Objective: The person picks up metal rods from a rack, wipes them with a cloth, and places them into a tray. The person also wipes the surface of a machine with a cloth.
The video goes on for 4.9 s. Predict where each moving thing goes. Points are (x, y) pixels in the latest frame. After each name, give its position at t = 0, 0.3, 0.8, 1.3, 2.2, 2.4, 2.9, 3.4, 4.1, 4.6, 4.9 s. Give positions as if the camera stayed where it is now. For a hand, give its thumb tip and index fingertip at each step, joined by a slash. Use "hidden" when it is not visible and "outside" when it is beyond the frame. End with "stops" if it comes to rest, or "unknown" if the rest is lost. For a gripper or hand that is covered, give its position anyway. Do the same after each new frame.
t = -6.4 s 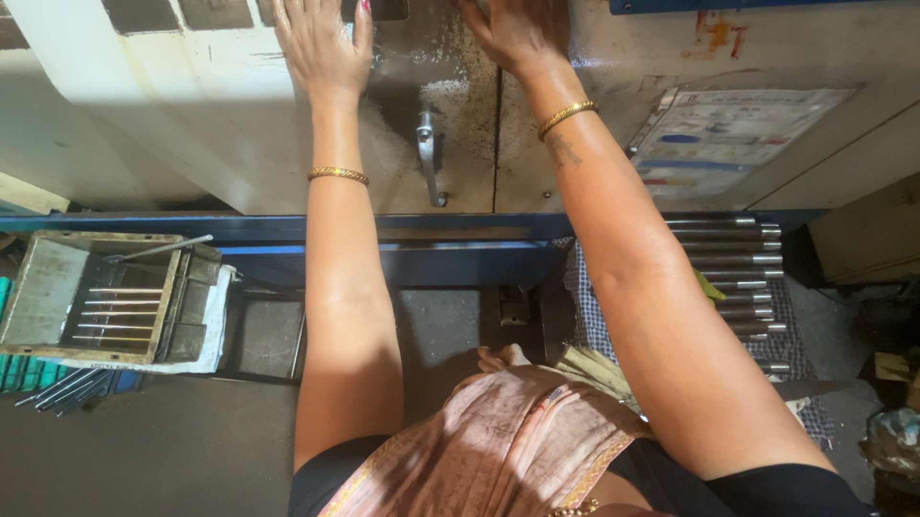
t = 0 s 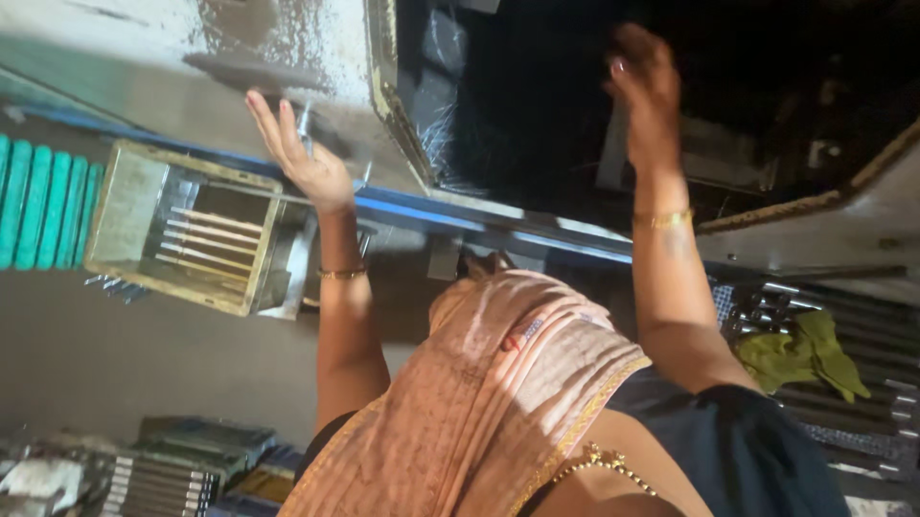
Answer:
sliding machine door with handle: (230, 79) (222, 92) (223, 89) (226, 92) (241, 90) (247, 106) (255, 118) (300, 132) stops
steel rod with machined ends: hidden hidden hidden outside (574, 250) (591, 321) (657, 462) (762, 481) (836, 451) (830, 445) (832, 442)
left hand: (300, 135)/(282, 101) (296, 148)/(279, 107) (296, 150)/(279, 108) (301, 137)/(286, 99) (305, 93)/(289, 49) (295, 111)/(273, 37) (308, 89)/(241, 45) (532, 282)/(549, 256) (681, 426)/(693, 417) (729, 450)/(722, 437) (725, 452)/(718, 450)
right hand: (624, 66)/(632, 27) outside unknown

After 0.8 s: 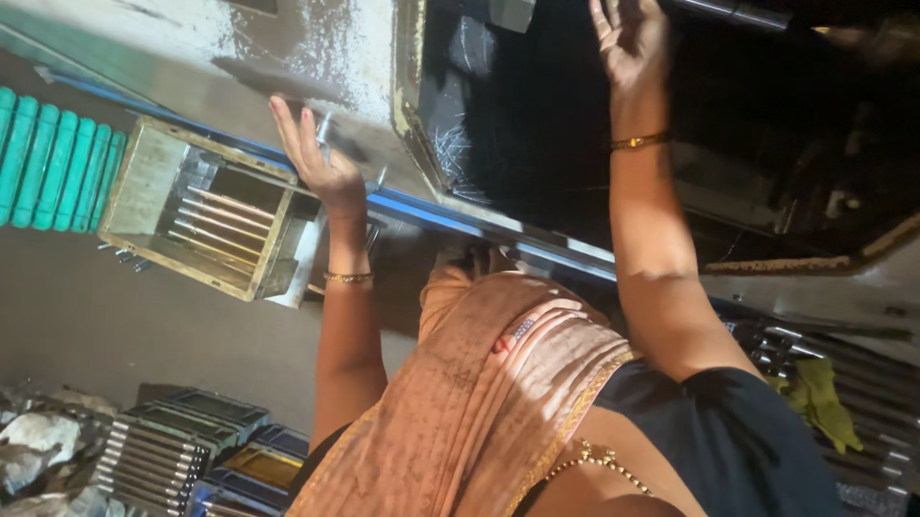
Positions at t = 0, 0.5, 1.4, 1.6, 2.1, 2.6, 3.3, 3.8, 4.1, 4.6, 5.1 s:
sliding machine door with handle: (252, 83) (254, 86) (269, 86) (273, 103) (280, 112) (322, 128) stops
steel rod with machined ends: hidden (693, 24) (582, 272) (592, 343) (642, 488) outside (824, 500) (819, 493) stops
left hand: (317, 147)/(304, 107) (323, 135)/(312, 99) (331, 94)/(320, 51) (320, 112)/(305, 38) (335, 88)/(273, 40) (537, 295)/(557, 271) (671, 455)/(684, 447) (716, 484)/(710, 470) (712, 485)/(706, 482) (724, 482)/(713, 483) (714, 473)/(704, 478)

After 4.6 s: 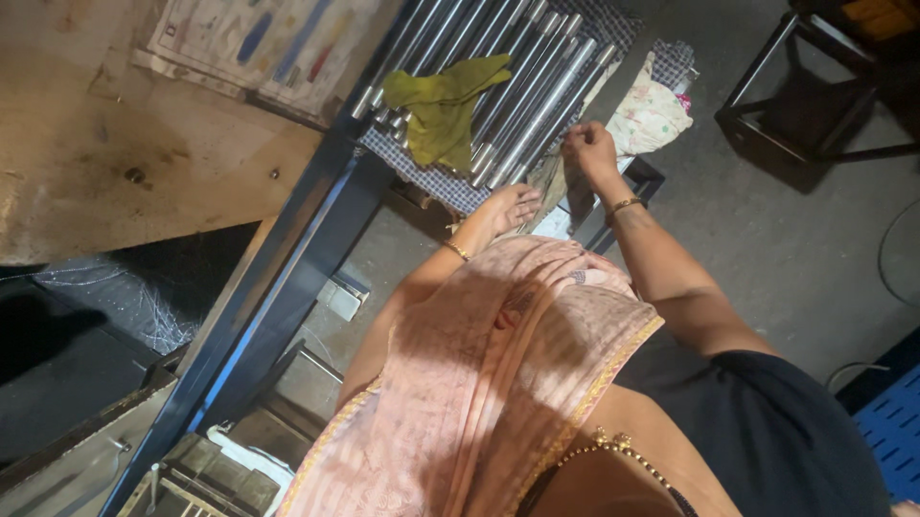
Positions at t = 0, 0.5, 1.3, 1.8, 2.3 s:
steel rod with machined ends: (562, 116) (562, 117) (579, 105) (659, 31) (529, 104)
left hand: (545, 174)/(553, 177) (537, 178)/(545, 184) (552, 151)/(564, 155) (494, 152)/(507, 134) (395, 239)/(396, 224)
right hand: (562, 121)/(563, 120) (559, 129)/(562, 123) (573, 114)/(553, 83) (633, 5)/outside (516, 109)/(518, 89)

